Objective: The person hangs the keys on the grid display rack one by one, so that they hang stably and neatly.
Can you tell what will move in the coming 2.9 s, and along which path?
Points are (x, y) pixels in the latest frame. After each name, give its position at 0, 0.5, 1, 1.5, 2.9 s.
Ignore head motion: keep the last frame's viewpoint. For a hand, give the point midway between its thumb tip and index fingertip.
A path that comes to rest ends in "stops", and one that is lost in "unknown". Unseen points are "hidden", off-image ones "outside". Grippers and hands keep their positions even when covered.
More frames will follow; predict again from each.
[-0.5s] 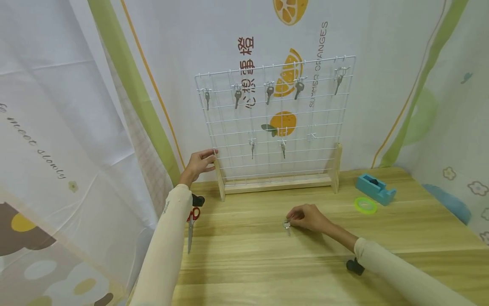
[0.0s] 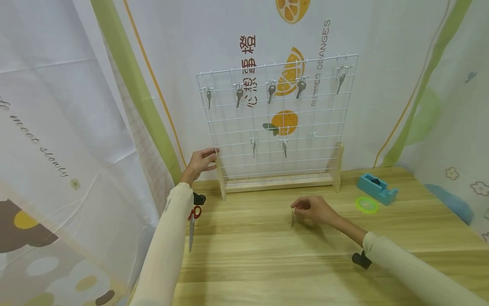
small silver key: (293, 217) (302, 197) (311, 174) (317, 150) (314, 146)
right hand: (295, 211) (304, 192) (314, 166) (320, 142) (318, 137)

